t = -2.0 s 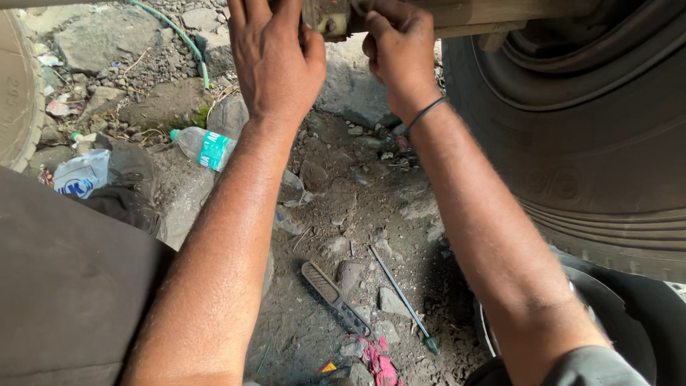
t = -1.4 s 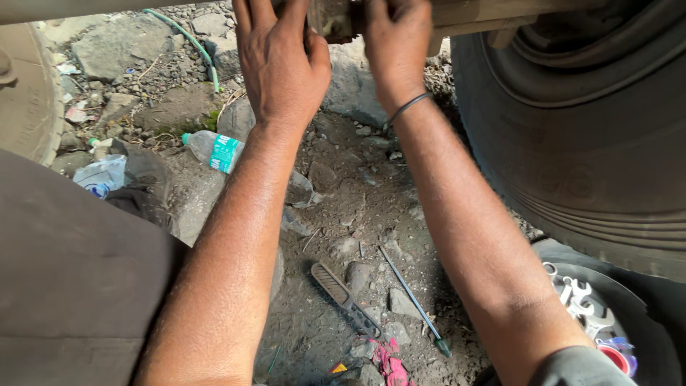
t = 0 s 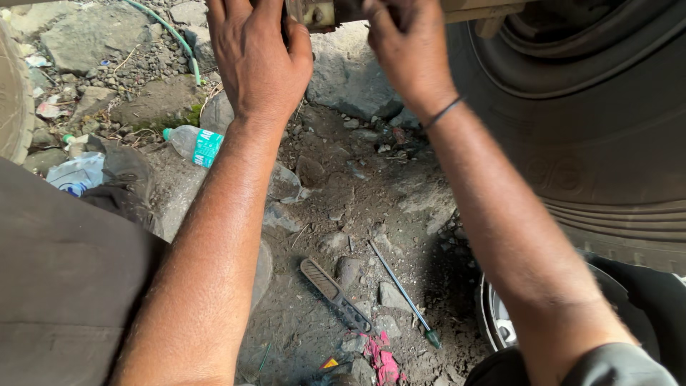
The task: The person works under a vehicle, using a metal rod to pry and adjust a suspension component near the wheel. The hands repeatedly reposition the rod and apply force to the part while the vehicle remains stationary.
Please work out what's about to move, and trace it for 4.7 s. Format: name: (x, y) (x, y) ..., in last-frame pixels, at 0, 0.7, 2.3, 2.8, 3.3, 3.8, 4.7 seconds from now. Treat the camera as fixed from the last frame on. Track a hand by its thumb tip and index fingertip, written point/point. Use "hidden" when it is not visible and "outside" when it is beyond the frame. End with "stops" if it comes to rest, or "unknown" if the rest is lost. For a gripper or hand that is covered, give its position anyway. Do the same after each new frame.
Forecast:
thin flat metal rod: hidden (345, 12) (384, 37) (340, 32) (352, 32) (338, 40) hidden
left hand: (285, 22)/outside (285, 26)/outside (280, 26)/(277, 1) (283, 25)/(275, 8) (278, 24)/(275, 12) (277, 26)/(274, 12) (278, 25)/outside
right hand: (368, 3)/(364, 7) (371, 13)/(371, 8) (396, 47)/(401, 48) (349, 44)/(336, 48) (360, 50)/(353, 54) (335, 57)/(337, 60) unknown

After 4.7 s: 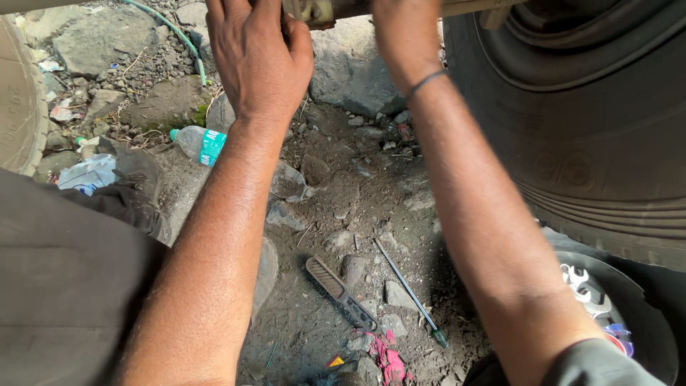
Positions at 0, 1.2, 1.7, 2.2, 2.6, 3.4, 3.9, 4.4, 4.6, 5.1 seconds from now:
thin flat metal rod: hidden hidden (340, 3) hidden hidden hidden (318, 4) (319, 4) (312, 7) (312, 4)

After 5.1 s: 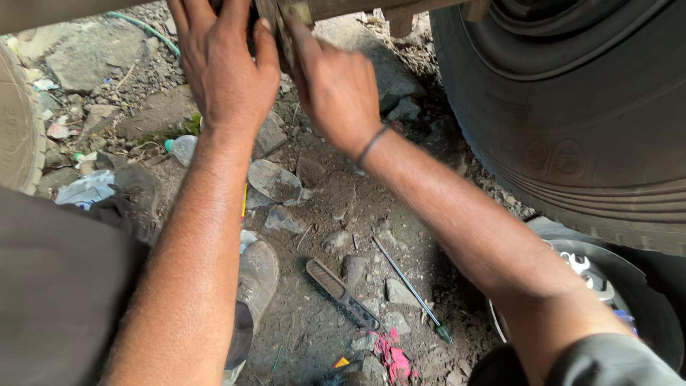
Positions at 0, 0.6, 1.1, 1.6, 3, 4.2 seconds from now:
thin flat metal rod: (281, 13) hidden hidden hidden (281, 16) (284, 29)
right hand: (298, 59)/(296, 8) (312, 26)/(297, 5) (298, 56)/(290, 7) (285, 38)/outside (295, 56)/(291, 11) (316, 73)/(299, 20)

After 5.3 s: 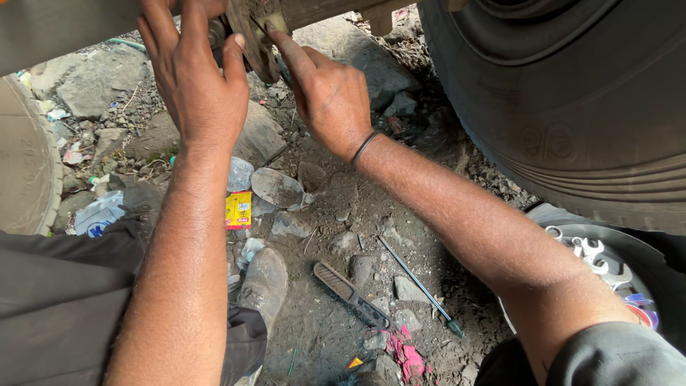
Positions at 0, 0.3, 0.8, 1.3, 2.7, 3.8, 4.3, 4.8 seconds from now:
left hand: (238, 39)/outside (239, 36)/(206, 10) (236, 41)/(212, 19) (244, 43)/(218, 28) (244, 45)/(218, 28) (240, 42)/(213, 25) (237, 46)/(216, 31) (237, 46)/(211, 23)
right hand: (296, 72)/(278, 23) (292, 77)/(277, 32) (284, 75)/(265, 23) (301, 79)/(279, 26) (275, 51)/(263, 5) (315, 14)/(292, 6) (286, 28)/(282, 10) (273, 30)/(280, 18)

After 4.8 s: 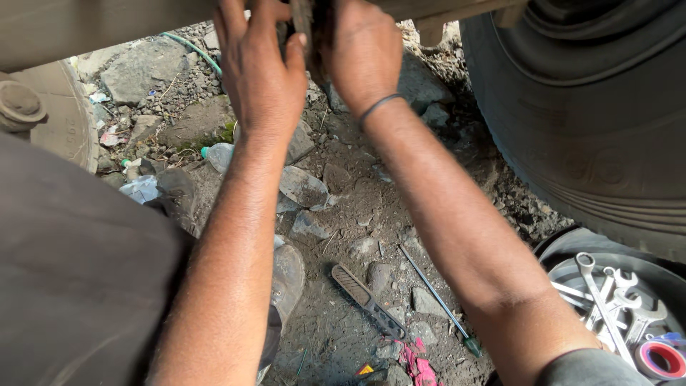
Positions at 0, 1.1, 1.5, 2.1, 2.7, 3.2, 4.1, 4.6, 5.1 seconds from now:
left hand: (298, 40)/(280, 16) outside/(277, 9) unknown

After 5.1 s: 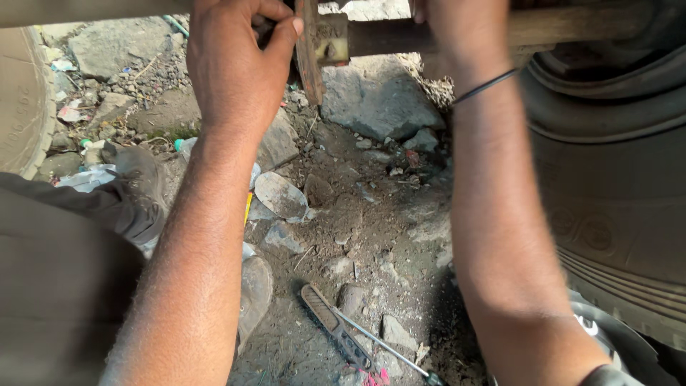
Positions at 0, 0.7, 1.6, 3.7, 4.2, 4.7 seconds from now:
thin flat metal rod: hidden (366, 20) (343, 18) hidden hidden hidden
left hand: (291, 28)/(280, 24) (298, 23)/(284, 25) (298, 16)/(269, 15) (282, 26)/(283, 16) (276, 27)/(285, 18) (266, 22)/(259, 15)
right hand: outside outside/(428, 2) outside/(410, 4) unknown

